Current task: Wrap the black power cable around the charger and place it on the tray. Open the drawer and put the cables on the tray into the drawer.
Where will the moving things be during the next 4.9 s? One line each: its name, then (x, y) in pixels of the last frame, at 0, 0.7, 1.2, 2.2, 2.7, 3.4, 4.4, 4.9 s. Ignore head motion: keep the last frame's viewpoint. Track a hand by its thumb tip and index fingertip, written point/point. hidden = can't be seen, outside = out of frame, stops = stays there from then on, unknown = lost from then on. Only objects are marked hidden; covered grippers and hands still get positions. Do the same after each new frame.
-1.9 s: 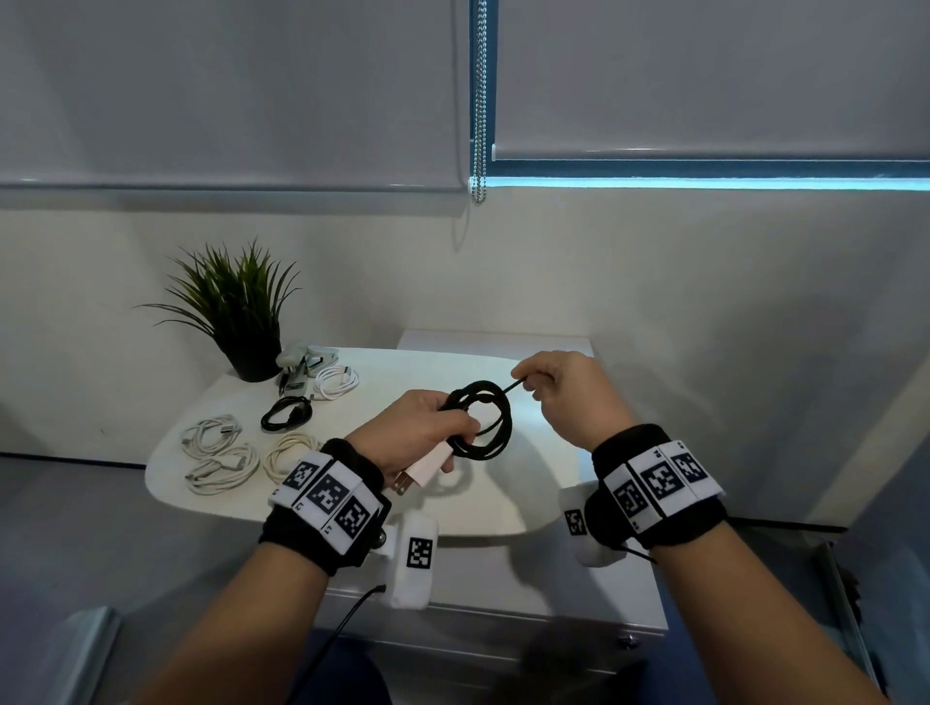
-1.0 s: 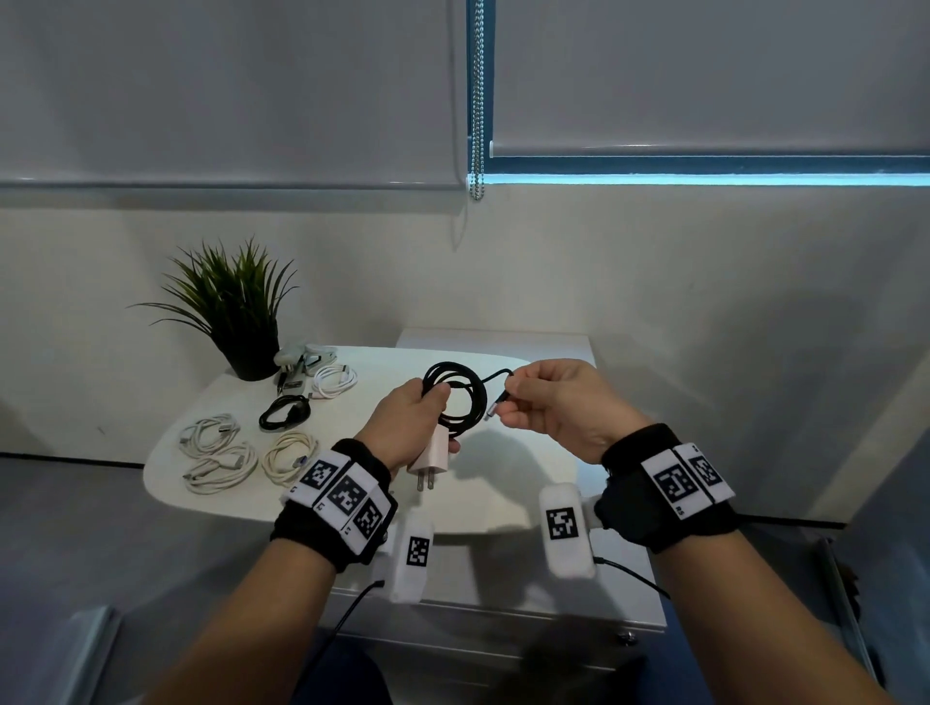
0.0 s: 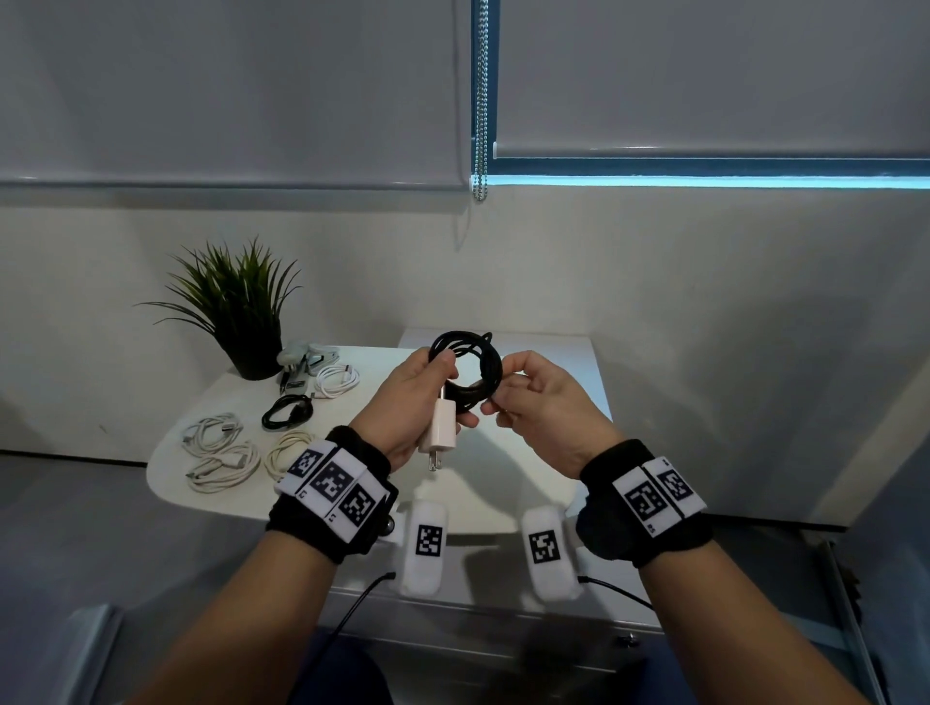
black cable with white charger: (461, 378) (453, 382) (475, 387) (425, 441) (386, 425) (318, 407) (334, 498) (334, 498)
left hand: (449, 347)/(451, 372) (445, 353)/(442, 368) (471, 416)/(457, 392) (429, 462)/(428, 437) (389, 440)/(391, 422) (333, 480)/(311, 476) (348, 589)/(327, 571) (328, 577)/(311, 586)
right hand: (497, 392)/(498, 377) (472, 391)/(474, 406) (498, 394)/(496, 402) (452, 442)/(451, 438) (409, 432)/(405, 426) (350, 429)/(356, 406) (520, 548)/(523, 532) (606, 621)/(665, 608)

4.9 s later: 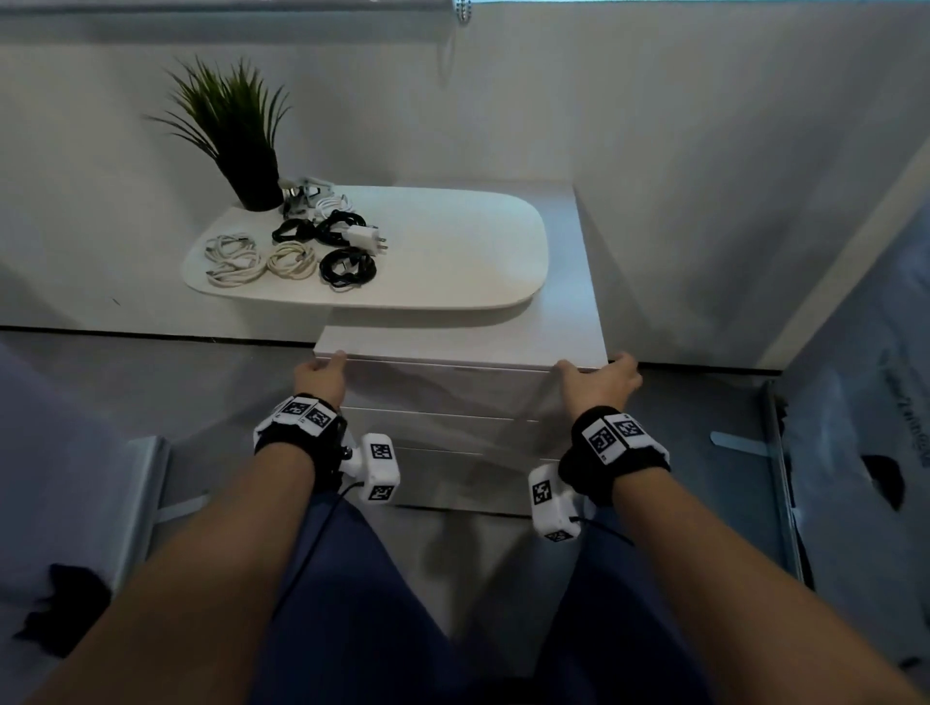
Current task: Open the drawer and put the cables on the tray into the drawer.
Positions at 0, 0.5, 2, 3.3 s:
large black coiled cable: (347, 267) (347, 267) (347, 267) (369, 274)
cream coiled cable: (292, 260) (292, 260) (292, 260) (323, 275)
white drawer with black interior: (459, 390) (460, 397) (447, 439) (464, 462)
left hand: (343, 349)/(329, 364) (339, 346)/(318, 368) (338, 423)/(319, 434) (320, 288)/(313, 284)
right hand: (561, 364)/(607, 360) (571, 360)/(596, 375) (401, 328)/(428, 331) (369, 287)/(375, 273)

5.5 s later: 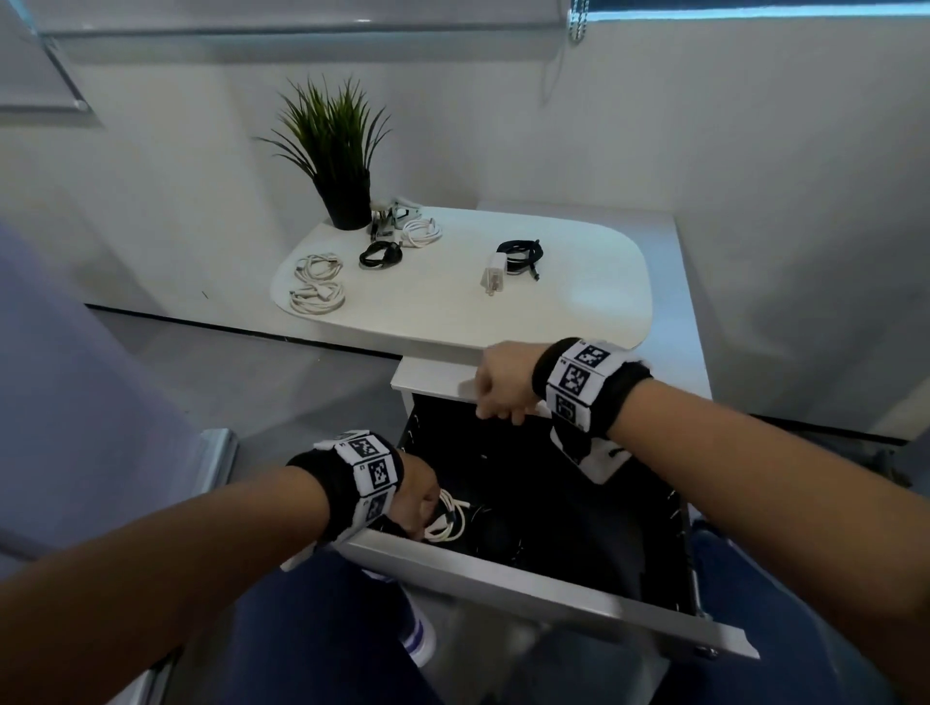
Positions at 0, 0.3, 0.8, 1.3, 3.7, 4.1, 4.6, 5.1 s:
black cable with white charger: (513, 260) (513, 260) (491, 260) (499, 266) (606, 537) stops
cream coiled cable: (445, 517) (440, 493) stops
off-white coiled cable: (317, 298) (317, 298) (336, 290) (367, 301) (458, 478) (448, 450) stops
off-white coiled cable: (317, 267) (317, 267) (317, 267) (317, 267) (317, 267) (317, 267) (329, 267) (340, 267)
left hand: (418, 528)/(418, 517) (426, 372)/(414, 367) (336, 298)/(321, 295) (363, 312)/(357, 305) (444, 483)/(443, 476) (456, 381)/(447, 382) (347, 281)/(329, 257) (339, 273)/(331, 269)
right hand: (481, 411)/(496, 417) (474, 285)/(495, 281) (483, 267)/(505, 270) (515, 279)/(520, 286) (565, 489)/(551, 493) (484, 382)/(503, 398) (429, 270)/(449, 276) (432, 265)/(431, 249)

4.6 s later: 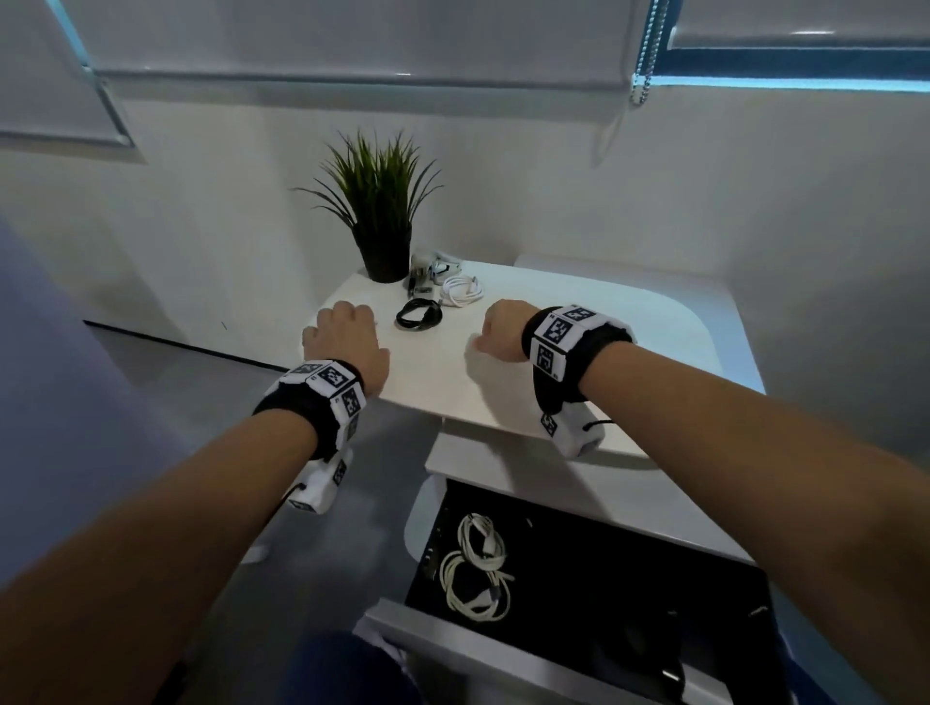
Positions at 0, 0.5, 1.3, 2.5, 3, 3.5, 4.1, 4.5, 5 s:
off-white coiled cable: (363, 325) (374, 325) (494, 496) (466, 606) (482, 595) stops
bright white coiled cable: (461, 291) (455, 294) (503, 393) (467, 541) (478, 532) (478, 532) (478, 532) (478, 532) hidden
small black coiled cable: (418, 314) (418, 314) (418, 314) (418, 314) (418, 314) (424, 325) (494, 499) hidden hidden
left hand: (384, 346)/(366, 317) (373, 333)/(364, 327) (484, 506)/(476, 507) (441, 607)/(425, 616) (425, 649)/(412, 623) (421, 628)/(417, 602) (457, 656)/(458, 628) (492, 673)/(483, 640) (500, 632)/(512, 564)
right hand: (474, 339)/(495, 345) (471, 324)/(469, 306) (519, 401)/(532, 405) (493, 552)/(505, 553) (441, 361)/(444, 368) (436, 341)/(440, 330) (508, 509)/(511, 503) (584, 615)/(575, 601) (571, 497)/(583, 504)

